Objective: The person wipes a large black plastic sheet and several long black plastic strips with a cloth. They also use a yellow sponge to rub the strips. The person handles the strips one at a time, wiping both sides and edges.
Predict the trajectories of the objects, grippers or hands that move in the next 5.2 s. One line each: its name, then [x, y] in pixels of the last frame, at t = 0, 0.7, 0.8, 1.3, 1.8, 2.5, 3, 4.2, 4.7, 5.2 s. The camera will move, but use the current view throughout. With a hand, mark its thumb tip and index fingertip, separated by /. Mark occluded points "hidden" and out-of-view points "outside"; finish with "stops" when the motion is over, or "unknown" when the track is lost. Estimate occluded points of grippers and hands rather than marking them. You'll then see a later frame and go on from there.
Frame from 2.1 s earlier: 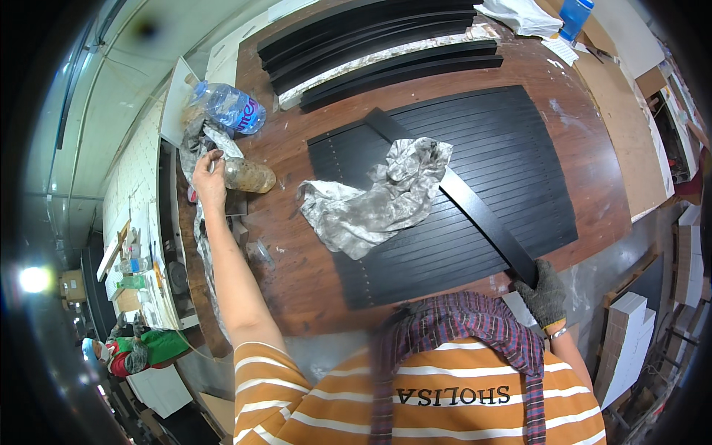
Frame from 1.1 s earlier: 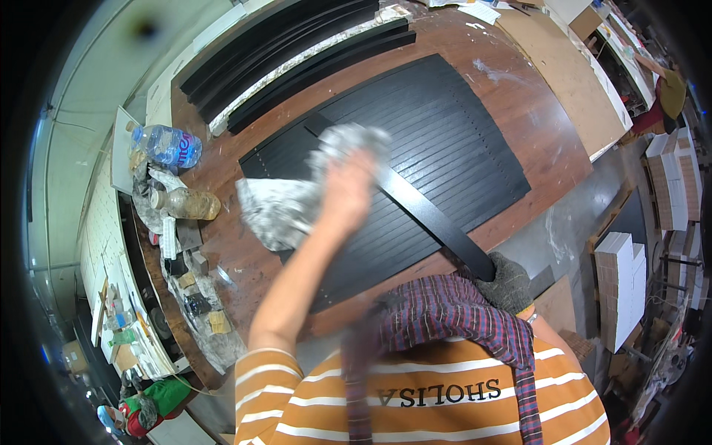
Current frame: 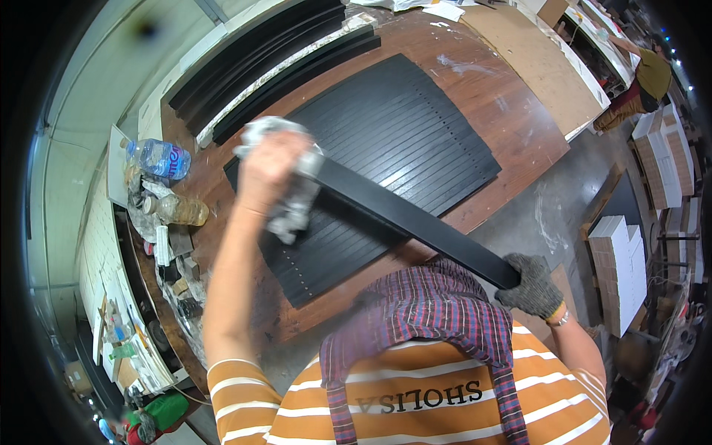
long black plastic strip: [384, 207] [329, 182] [327, 181] [359, 84] [369, 88] [319, 190] [334, 198] [336, 207] [333, 207] [297, 229]
stained white cloth: [291, 172] [287, 109] [260, 93] [327, 195] [345, 207] [275, 126] [238, 157] [277, 232] stops
grey knit glove with yellow cuff: [532, 287] [467, 277] [464, 271] [455, 202] [457, 188] [457, 256] [504, 267] [490, 242] [471, 231] [431, 231]
left hand: [282, 163]/[296, 147] [247, 95]/[237, 78] [262, 98]/[253, 81] [271, 172]/[279, 161] [288, 190]/[306, 178] [286, 156]/[260, 131] [213, 156]/[200, 154] [297, 206]/[291, 189] [311, 224]/[305, 204] [256, 244]/[249, 239]
right hand: [497, 295]/[502, 268] [428, 301]/[400, 266] [436, 292]/[399, 262] [418, 204]/[396, 189] [419, 168]/[399, 170] [412, 282]/[403, 265] [466, 289]/[460, 268] [465, 262]/[457, 254] [437, 246]/[435, 244] [395, 251]/[407, 251]

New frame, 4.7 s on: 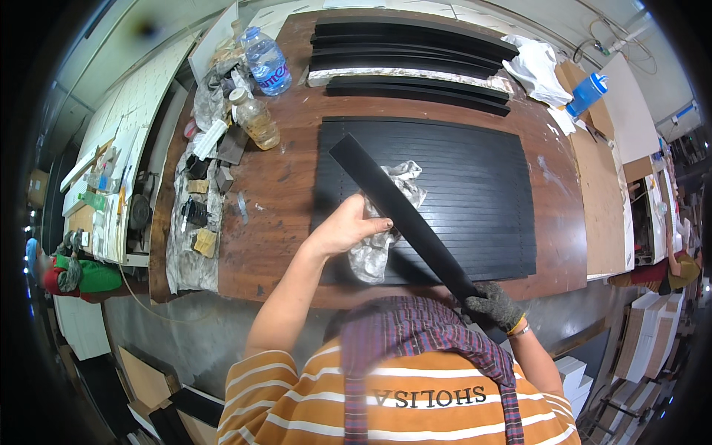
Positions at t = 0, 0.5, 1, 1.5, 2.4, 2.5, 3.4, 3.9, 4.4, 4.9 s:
long black plastic strip: [408, 221] [364, 218] [338, 239] [354, 249] [340, 279] [339, 281] [323, 274] [325, 298] [327, 288] [343, 277]
small metal blade: [243, 205] [243, 205] [247, 197] [266, 215] [250, 210] [267, 239] hidden hidden [315, 331] [237, 204]
grey knit glove with yellow cuff: [495, 306] [473, 289] [416, 270] [464, 318] [454, 378] [451, 383] [426, 367] [413, 354] [417, 357] [441, 375]
left hand: [388, 224]/[391, 204] [314, 205]/[309, 195] [250, 206]/[242, 203] [266, 218]/[267, 212] [258, 214]/[257, 210] [274, 250]/[273, 242] [323, 322]/[319, 325] [357, 367]/[358, 368] [305, 328]/[312, 326] [235, 209]/[238, 196]
right hand: [464, 303]/[459, 300] [436, 288]/[440, 293] [374, 272]/[381, 280] [420, 323]/[421, 314] [417, 371]/[423, 370] [414, 376]/[421, 372] [397, 358]/[395, 340] [393, 323]/[371, 332] [381, 347]/[386, 323] [417, 365]/[417, 355]

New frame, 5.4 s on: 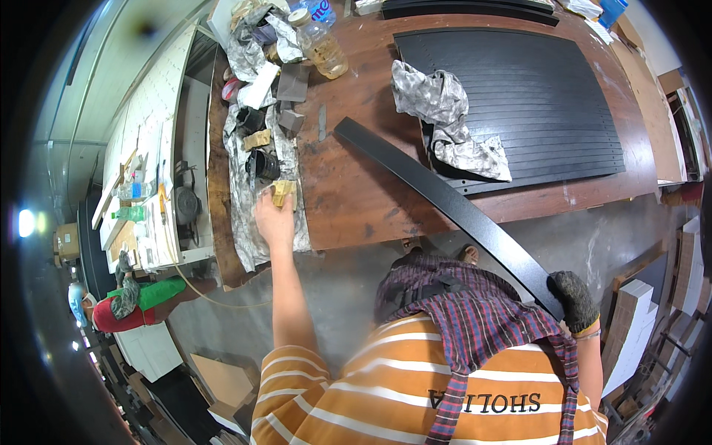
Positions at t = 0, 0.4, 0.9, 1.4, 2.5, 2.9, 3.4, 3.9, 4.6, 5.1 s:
long black plastic strip: [451, 204] [455, 206] [452, 206] [454, 208] [484, 208] [477, 206] [463, 209] [461, 214] [470, 218] [433, 168]
stained white cloth: [443, 118] [443, 118] [443, 118] [443, 118] [443, 118] [443, 118] [443, 118] [446, 120] [465, 198] [484, 242]
yellow sponge: [281, 192] [364, 191] [359, 148] [340, 134] [559, 311] [506, 251] [271, 195] [271, 206] stops
grey knit glove with yellow cuff: [574, 300] [571, 298] [569, 299] [569, 301] [575, 260] [571, 264] [570, 290] [568, 298] [577, 301] [526, 271]
left hand: [285, 198]/[269, 190] [368, 211]/[354, 187] [365, 159]/[354, 139] [346, 142]/[333, 129] [542, 319]/[559, 296] [489, 265]/[495, 239] [277, 197]/[260, 190] [454, 135]/[450, 103] [460, 211]/[480, 198] [454, 244]/[475, 214]
right hand: [552, 298]/[549, 284] [549, 296]/[546, 283] [549, 280]/[542, 297] [547, 285]/[542, 294] [555, 254]/[542, 239] [548, 259]/[536, 243] [552, 261]/[539, 284] [542, 297]/[540, 282] [545, 301]/[547, 300] [494, 261]/[502, 226]

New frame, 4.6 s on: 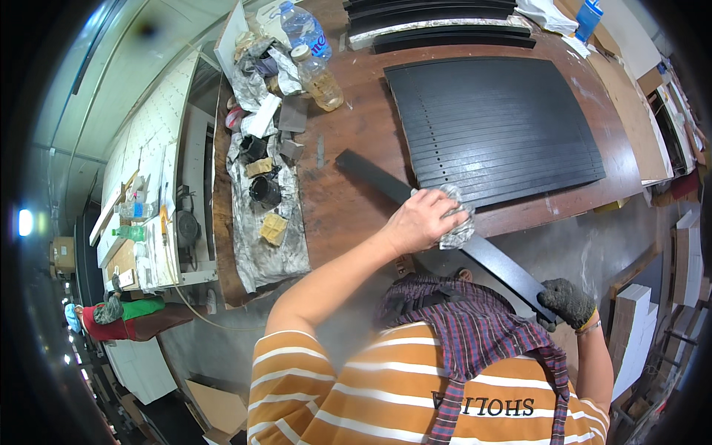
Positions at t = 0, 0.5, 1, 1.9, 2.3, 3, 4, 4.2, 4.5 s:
long black plastic strip: [458, 236] [420, 191] [445, 178] [431, 183] [402, 183] [428, 175] [535, 136] [503, 123] [529, 96]
stained white cloth: [453, 216] [468, 253] [481, 241] [472, 240] [439, 197] [474, 240] [410, 99] [556, 153] [395, 146]
grey knit glove with yellow cuff: [567, 303] [515, 280] [514, 280] [511, 278] [493, 272] [505, 293] [602, 180] [590, 158] [589, 110]
left hand: [448, 228]/[466, 214] [444, 258]/[461, 228] [265, 189]/[265, 182] [256, 206]/[256, 203] [451, 257]/[483, 233] [436, 246]/[477, 216] [402, 109]/[393, 95] [531, 153]/[533, 136] [395, 156]/[381, 139]
right hand: [536, 306]/[539, 306] [483, 273]/[490, 241] [455, 254]/[465, 212] [464, 272]/[486, 233] [453, 261]/[456, 226] [466, 278]/[488, 237] [585, 189]/[570, 155] [574, 166]/[554, 138] [573, 114]/[558, 89]

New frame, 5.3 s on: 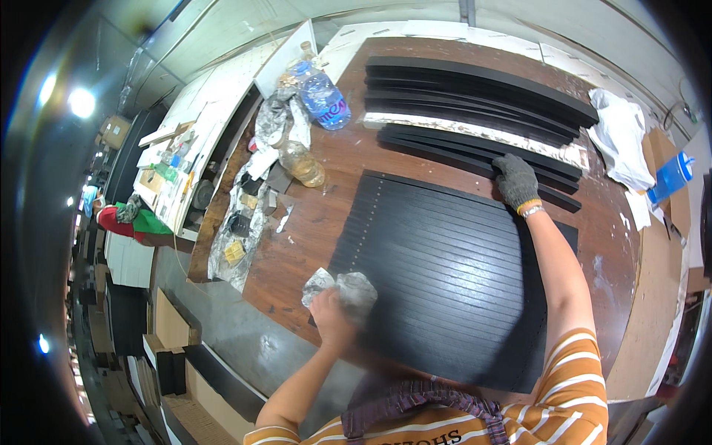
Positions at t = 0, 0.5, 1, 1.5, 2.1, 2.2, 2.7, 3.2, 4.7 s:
grey knit glove with yellow cuff: [516, 181] [455, 306] [399, 360] [349, 370] [329, 385] [334, 388] [323, 401] [357, 428] [350, 405]
left hand: [349, 310]/[337, 290] [367, 309]/[358, 275] [365, 327]/[363, 318] [293, 346]/[297, 346] [316, 380]/[322, 383] [320, 383]/[325, 385] [318, 397]/[322, 399] [345, 423]/[348, 424] [339, 400]/[340, 402]
right hand: [502, 175]/[496, 163] [453, 276]/[433, 275] [395, 332]/[361, 330] [384, 377]/[374, 368] outside outside outside [282, 429]/[280, 426] outside

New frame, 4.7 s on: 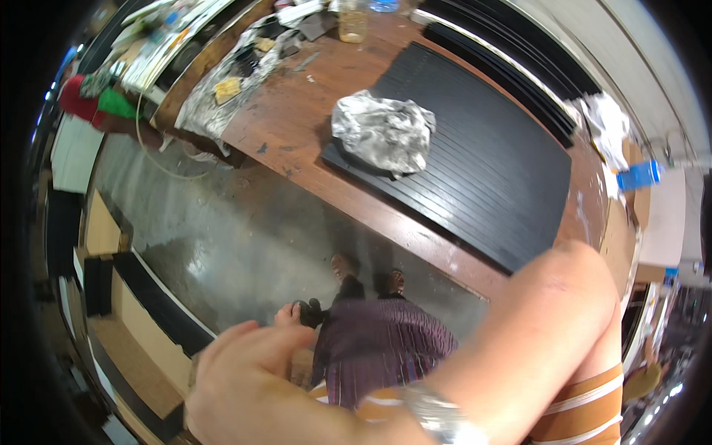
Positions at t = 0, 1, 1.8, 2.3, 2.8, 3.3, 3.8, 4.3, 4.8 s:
grey knit glove with yellow cuff: [309, 313] [292, 278] [286, 206] [318, 221] [388, 240] [386, 234] [389, 246] [378, 221] [401, 234]
left hand: [298, 304]/[297, 309] [285, 260]/[283, 262] [258, 190]/[267, 188] [285, 187]/[310, 186] [382, 268]/[379, 242] [371, 238]/[374, 243] [378, 244]/[372, 237] [393, 270]/[390, 262] [391, 296]/[391, 289]
right hand: [310, 371]/[320, 350] outside unknown

